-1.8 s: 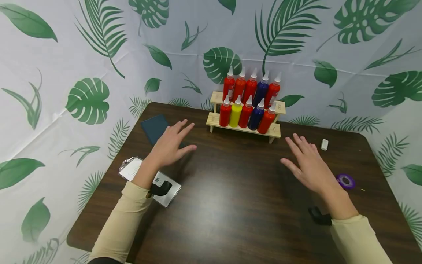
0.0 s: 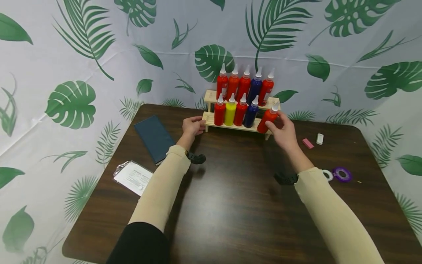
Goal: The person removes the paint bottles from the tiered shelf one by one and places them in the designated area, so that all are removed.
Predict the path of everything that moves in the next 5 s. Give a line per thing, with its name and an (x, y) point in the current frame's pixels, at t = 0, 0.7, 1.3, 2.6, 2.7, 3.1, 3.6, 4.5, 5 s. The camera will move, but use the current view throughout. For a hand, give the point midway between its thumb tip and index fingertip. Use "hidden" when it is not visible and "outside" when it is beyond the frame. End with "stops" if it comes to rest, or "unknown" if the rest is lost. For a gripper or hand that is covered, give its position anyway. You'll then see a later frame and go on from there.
orange-red paint bottle: (268, 120) (281, 143) stops
blue paint bottle: (251, 114) (251, 114) (251, 114) (250, 113) (250, 113) (253, 115) (275, 150) (286, 155) (284, 154)
right hand: (271, 115) (284, 140) (283, 141) (255, 108) (255, 108) (257, 111) (280, 148) (291, 152) (296, 141)

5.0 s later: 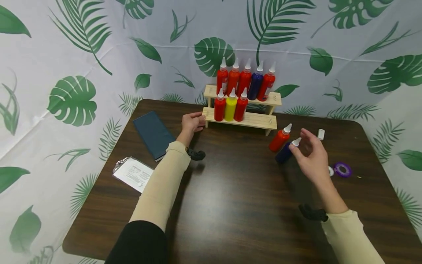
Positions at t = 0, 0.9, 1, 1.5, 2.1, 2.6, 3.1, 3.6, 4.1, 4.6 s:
red paint bottle: (241, 107) (241, 107) (241, 107) (243, 108) (249, 123) (279, 166) (293, 166) stops
right hand: (297, 137) (248, 103) (246, 102) (245, 103) (253, 120) (284, 163) (299, 164) (299, 162) (303, 132) (243, 109)

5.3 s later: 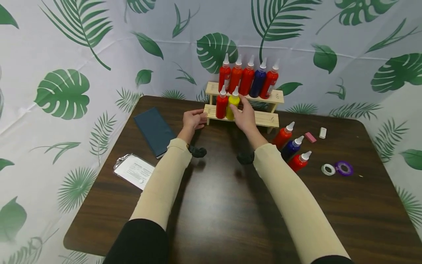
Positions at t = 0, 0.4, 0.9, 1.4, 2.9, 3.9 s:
yellow paint bottle: (233, 105) (250, 116) (266, 135) stops
right hand: (236, 98) (255, 110) (271, 131) (271, 133) (239, 104) (230, 104)

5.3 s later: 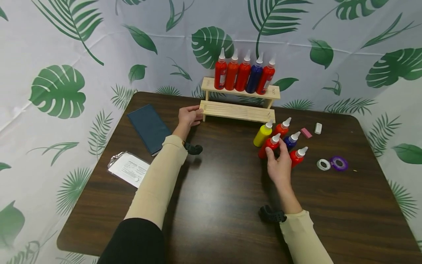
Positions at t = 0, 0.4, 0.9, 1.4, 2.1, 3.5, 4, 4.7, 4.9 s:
red paint bottle: (266, 78) (266, 78) (266, 78) (265, 78) (271, 79) (275, 158) stops
right hand: (274, 142) (275, 141) (279, 103) (273, 71) (277, 71) (282, 157) (280, 159) (290, 144) (290, 118)

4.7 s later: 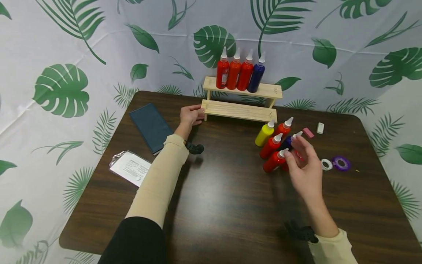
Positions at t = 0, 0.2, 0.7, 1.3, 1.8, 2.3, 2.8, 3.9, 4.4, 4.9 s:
blue paint bottle: (256, 76) (256, 76) (256, 76) (257, 78) (257, 84) (249, 117) (244, 132) stops
right hand: (292, 144) (293, 118) (266, 73) (263, 69) (266, 75) (254, 113) (249, 128) (254, 115) (257, 70) (248, 64)

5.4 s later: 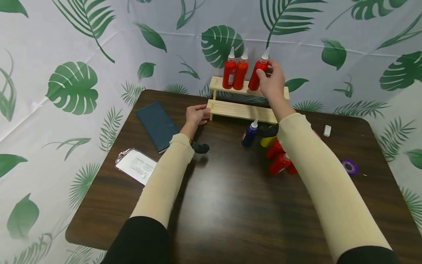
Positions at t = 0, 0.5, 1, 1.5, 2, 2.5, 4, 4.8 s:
red paint bottle: (258, 74) (278, 90) (269, 131) (259, 143) stops
orange-red paint bottle: (240, 73) (240, 73) (240, 73) (240, 73) (240, 73) (240, 73) (242, 75) (271, 115)
right hand: (265, 63) (285, 79) (275, 124) (264, 138) (263, 138) (265, 129) (246, 65) (279, 107)

